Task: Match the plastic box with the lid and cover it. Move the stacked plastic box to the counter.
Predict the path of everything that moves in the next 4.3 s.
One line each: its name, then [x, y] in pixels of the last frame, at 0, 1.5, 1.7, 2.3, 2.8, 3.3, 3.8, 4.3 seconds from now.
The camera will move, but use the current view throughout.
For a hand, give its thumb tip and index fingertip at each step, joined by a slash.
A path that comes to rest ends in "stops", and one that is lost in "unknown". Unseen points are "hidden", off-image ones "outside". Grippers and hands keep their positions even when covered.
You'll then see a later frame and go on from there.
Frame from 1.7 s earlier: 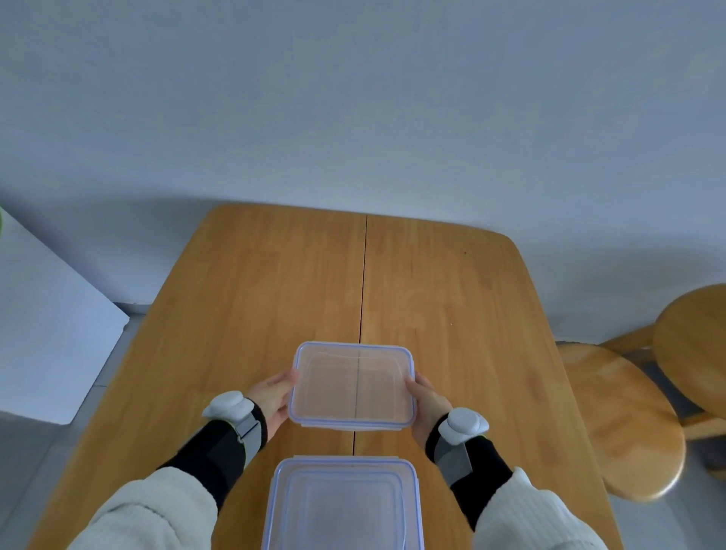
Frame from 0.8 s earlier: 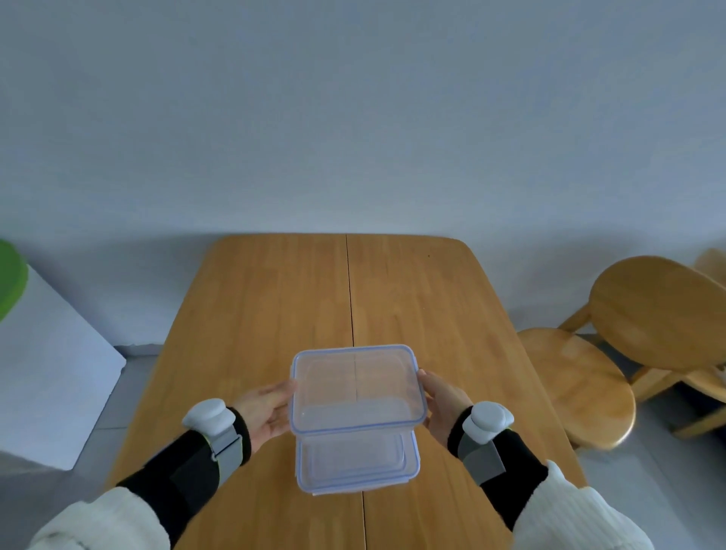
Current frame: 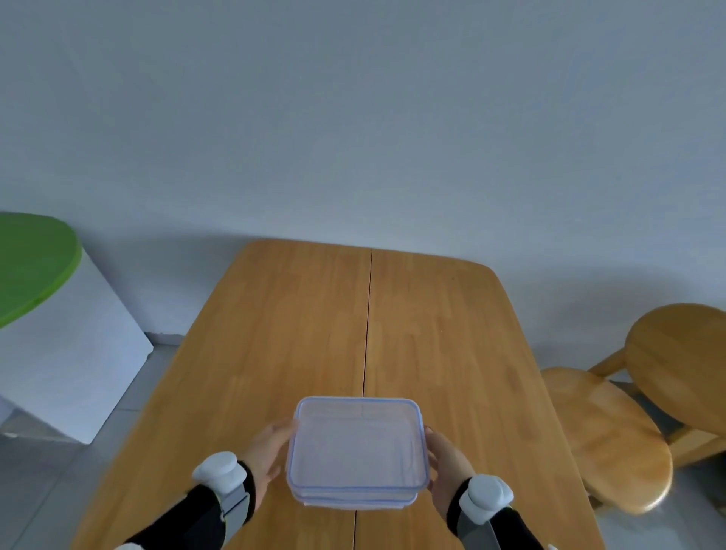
clear plastic box with blue-rimmed lid: [357, 446] [115, 423] outside outside outside outside outside outside
clear plastic box with blue-rimmed lid: [356, 474] [155, 456] outside outside outside outside outside outside
left hand: [300, 418]/[300, 420] outside/[35, 473] outside unknown
right hand: [421, 432]/[412, 431] [192, 349]/[179, 368] [2, 389]/[9, 411] outside outside outside outside outside

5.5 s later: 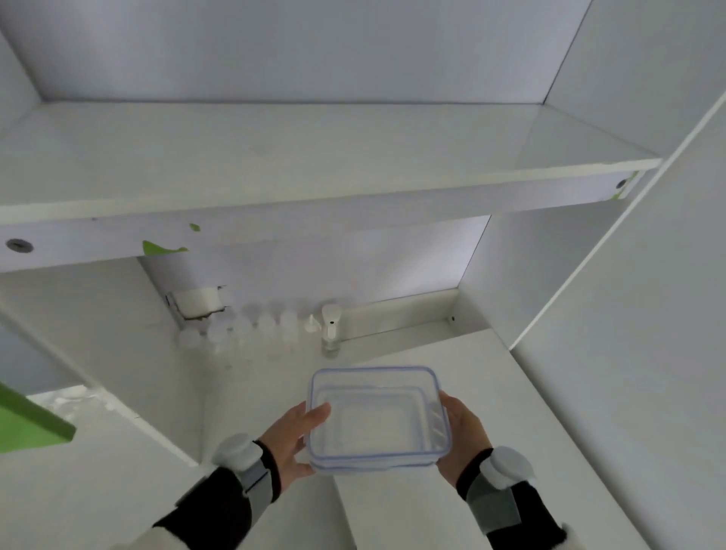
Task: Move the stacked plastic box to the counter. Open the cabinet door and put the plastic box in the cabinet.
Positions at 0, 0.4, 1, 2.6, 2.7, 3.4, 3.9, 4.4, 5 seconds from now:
clear plastic box with blue-rimmed lid: [378, 414] [379, 401] [376, 397] stops
clear plastic box with blue-rimmed lid: [375, 434] [376, 420] stops
left hand: [333, 405]/[333, 399] [340, 385]/[337, 383] [329, 372]/[320, 383] unknown
right hand: [437, 400]/[426, 404] [432, 384]/[420, 387] [436, 377]/[420, 390] outside outside unknown

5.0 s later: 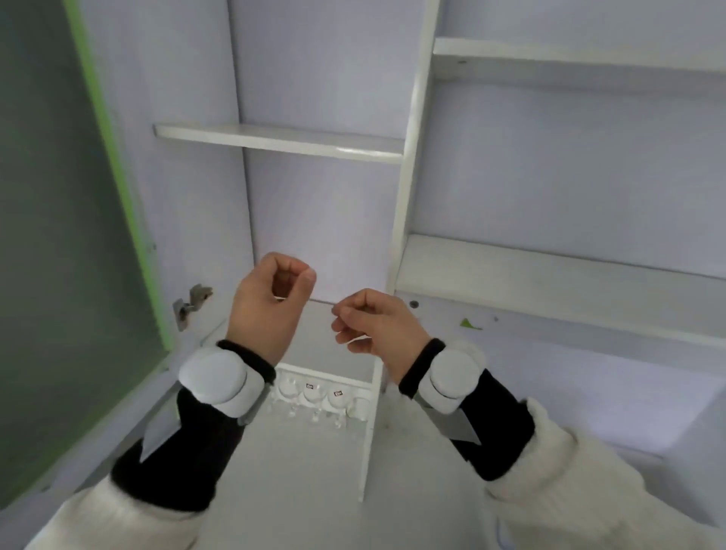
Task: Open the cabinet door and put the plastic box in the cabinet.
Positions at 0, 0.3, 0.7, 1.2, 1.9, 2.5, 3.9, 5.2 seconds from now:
clear plastic box with blue-rimmed lid: [556, 526] [556, 526] [556, 526] [558, 523] [462, 457] [294, 314] [283, 294] [283, 294]
clear plastic box with blue-rimmed lid: outside outside outside [546, 549] [454, 494] [293, 362] [280, 326] [280, 326]
green cabinet door with glass pane: [62, 227] [62, 227] [62, 227] [62, 227] [62, 227] [62, 227] [62, 227] [231, 113]
left hand: [310, 272]/[310, 278] [477, 370]/[477, 377] [565, 484]/[503, 472] [528, 492]/[509, 500] [416, 439]/[411, 458] [246, 291]/[244, 324] [194, 271]/[194, 272] [300, 201]/[290, 193]
right hand: [340, 314]/[335, 313] [493, 384]/[489, 376] [645, 511]/[664, 502] [624, 538]/outside [517, 470]/[517, 472] [339, 312]/[339, 331] [312, 342]/[310, 342] [438, 359]/[440, 360]

